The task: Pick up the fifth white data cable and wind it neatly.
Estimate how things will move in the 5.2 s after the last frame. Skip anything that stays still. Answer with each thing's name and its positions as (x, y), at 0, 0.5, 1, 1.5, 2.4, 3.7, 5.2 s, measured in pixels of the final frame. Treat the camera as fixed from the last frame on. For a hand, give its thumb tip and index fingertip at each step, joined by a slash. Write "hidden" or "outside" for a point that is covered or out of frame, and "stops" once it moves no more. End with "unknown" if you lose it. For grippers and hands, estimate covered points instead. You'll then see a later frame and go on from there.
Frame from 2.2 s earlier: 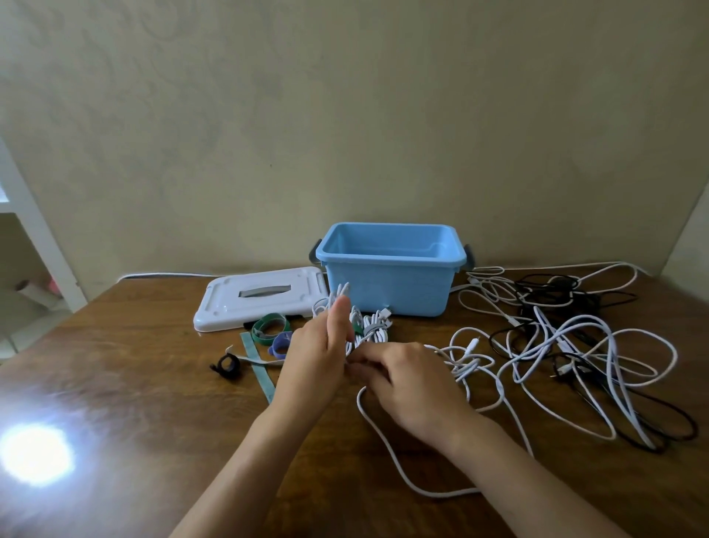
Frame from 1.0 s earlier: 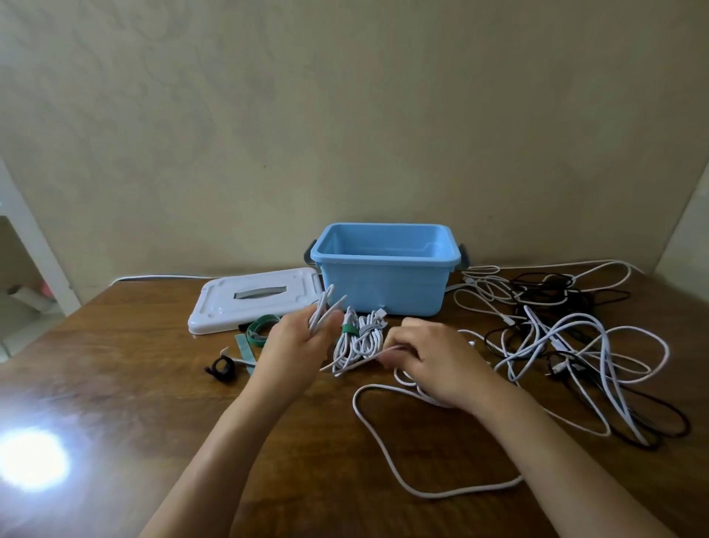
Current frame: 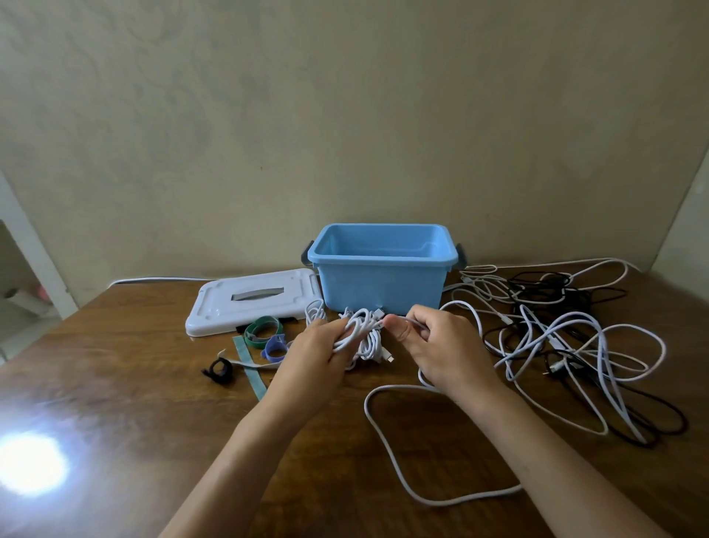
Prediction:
white data cable: (351, 331) (334, 319) (345, 321) (331, 318) (317, 315) (346, 330) (340, 324)
left hand: (359, 329)/(358, 352) (352, 309)/(352, 335) (350, 331)/(350, 353) (340, 306)/(353, 349) (322, 303)/(330, 343) (360, 333)/(361, 371) (360, 317)/(359, 348)
right hand: (386, 314)/(408, 341) (382, 321)/(373, 338) (352, 339)/(347, 348) (341, 351)/(337, 351) (334, 358)/(334, 369) (372, 346)/(392, 342) (381, 317)/(378, 330)

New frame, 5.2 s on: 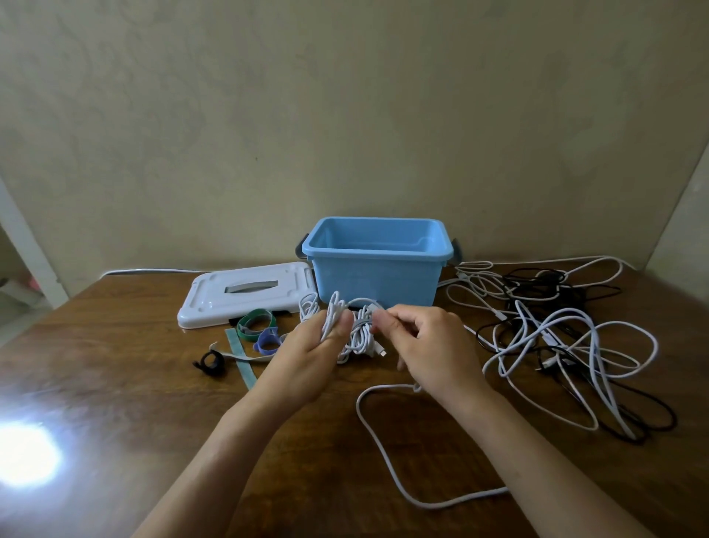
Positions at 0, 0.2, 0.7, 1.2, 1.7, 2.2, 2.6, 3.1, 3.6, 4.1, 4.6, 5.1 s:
white data cable: (332, 317) (329, 316) (312, 309) (300, 302) (307, 300) (303, 296) (295, 295) (319, 303) (338, 321) (340, 323) (339, 318) (328, 312)
left hand: (353, 310)/(351, 341) (349, 302)/(352, 339) (328, 289)/(332, 340) (313, 283)/(338, 315) (327, 288)/(349, 328) (317, 282)/(340, 318) (309, 276)/(340, 313) (342, 300)/(341, 327) (353, 311)/(368, 344) (345, 321)/(342, 354) (356, 309)/(360, 339) (350, 300)/(366, 320)
right hand: (374, 310)/(371, 324) (354, 324)/(351, 329) (336, 347)/(339, 356) (305, 381)/(307, 390) (371, 350)/(354, 357) (340, 354)/(321, 348) (341, 393)/(328, 369) (341, 362)/(357, 356) (367, 349)/(378, 327) (388, 313)/(382, 307) (375, 307)/(361, 315) (352, 327)/(349, 309)

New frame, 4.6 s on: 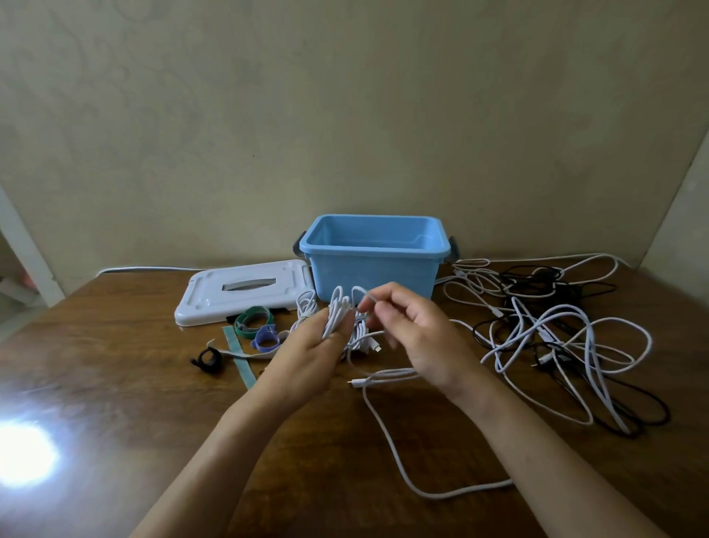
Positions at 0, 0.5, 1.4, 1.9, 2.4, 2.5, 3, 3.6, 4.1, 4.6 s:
white data cable: (337, 315) (326, 308) (297, 296) (283, 285) (315, 304) (316, 301) (322, 308) (326, 314) (332, 316) (335, 319)
left hand: (353, 306)/(357, 335) (348, 296)/(363, 317) (312, 301)/(313, 325) (306, 272)/(307, 315) (342, 300)/(326, 342) (340, 300)/(325, 340) (338, 309)/(326, 343) (347, 316)/(328, 343) (350, 324)/(346, 349) (351, 323)/(347, 355)
right hand: (372, 303)/(359, 311) (350, 323)/(347, 306) (331, 355)/(321, 340) (317, 375)/(296, 361) (346, 356)/(351, 365) (349, 357)/(355, 355) (371, 321)/(367, 322) (371, 313)/(359, 335) (380, 304)/(374, 329) (349, 316)/(358, 321)

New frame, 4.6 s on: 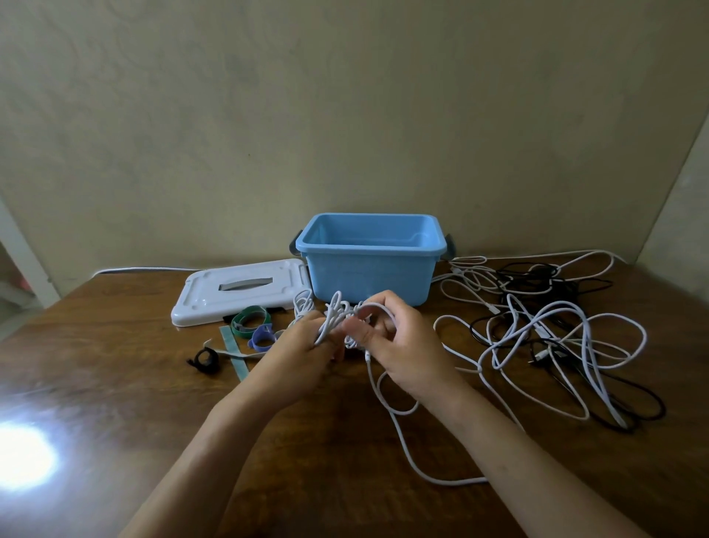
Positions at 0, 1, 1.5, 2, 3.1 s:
white data cable: (331, 317) (317, 305) (320, 307) (329, 313) (299, 291)
left hand: (347, 321)/(344, 353) (333, 301)/(329, 331) (336, 305)/(338, 331) (362, 314)/(347, 338) (323, 282)/(317, 326)
right hand: (345, 314)/(354, 319) (379, 302)/(364, 329) (341, 325)/(333, 340) (332, 345)/(330, 361) (325, 362)/(338, 347)

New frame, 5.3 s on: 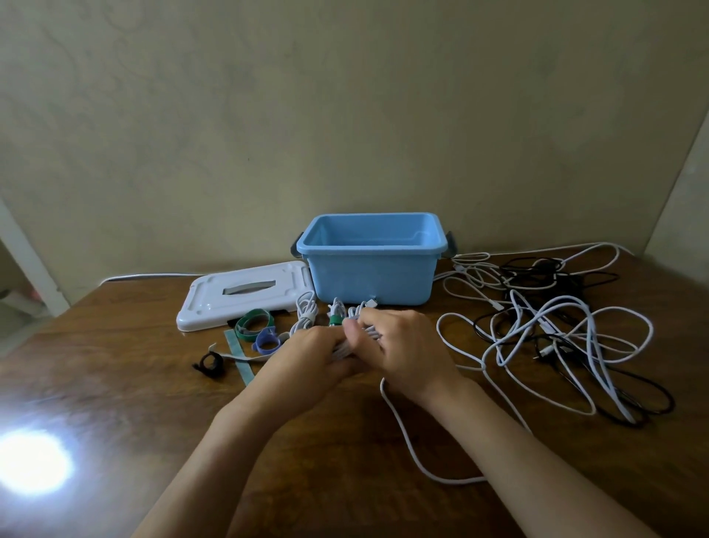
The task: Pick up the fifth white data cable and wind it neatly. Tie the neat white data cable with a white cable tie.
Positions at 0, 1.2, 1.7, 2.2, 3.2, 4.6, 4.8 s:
white data cable: (346, 346) (159, 340) (172, 337) (170, 335) (308, 291) (354, 294) (384, 307)
white cable tie: (236, 357) (236, 357) (244, 355) (235, 302) (344, 299) (360, 319) (364, 315)
left hand: (363, 351)/(357, 357) (157, 343)/(158, 374) (171, 340)/(168, 370) (167, 337)/(170, 367) (319, 293)/(315, 320) (339, 279)/(349, 310) (370, 292)/(370, 313)
right hand: (348, 313)/(368, 341) (224, 371)/(235, 361) (254, 348)/(252, 352) (240, 310)/(235, 316) (348, 305)/(338, 305) (362, 327)/(363, 338) (378, 328)/(376, 338)

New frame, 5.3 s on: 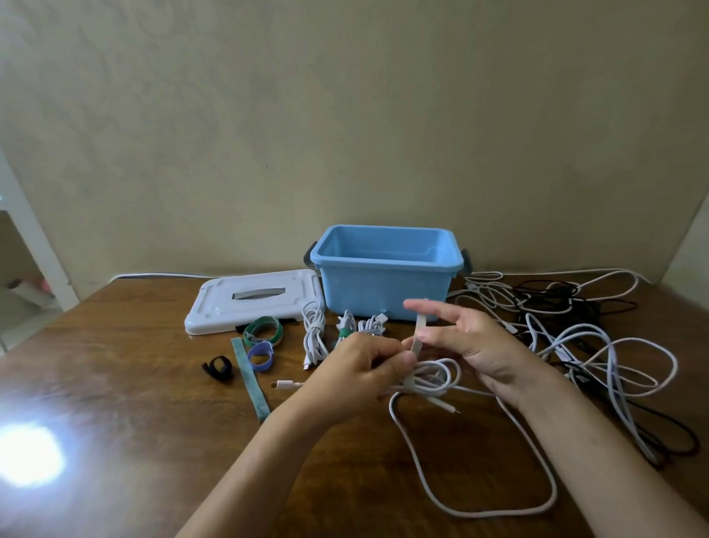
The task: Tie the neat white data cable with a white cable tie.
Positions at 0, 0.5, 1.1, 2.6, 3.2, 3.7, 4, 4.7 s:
white data cable: (423, 377) (418, 378) (384, 373) (390, 353) (399, 349) (392, 351) (374, 358) (398, 341)
white cable tie: (417, 342) (405, 332) (376, 345) (383, 322) (384, 335) (379, 352) (367, 347) (385, 339)
left hand: (420, 357)/(413, 381) (410, 357)/(392, 353) (388, 352)/(401, 356) (381, 327)/(384, 331) (380, 338)/(381, 337) (381, 348)/(383, 341) (371, 340)/(366, 339) (384, 336)/(388, 332)
right hand: (416, 337)/(405, 314) (404, 323)/(429, 260) (379, 339)/(387, 278) (377, 360)/(379, 342) (376, 355)/(381, 340) (376, 355)/(390, 338) (377, 373)/(382, 338) (384, 351)/(395, 334)

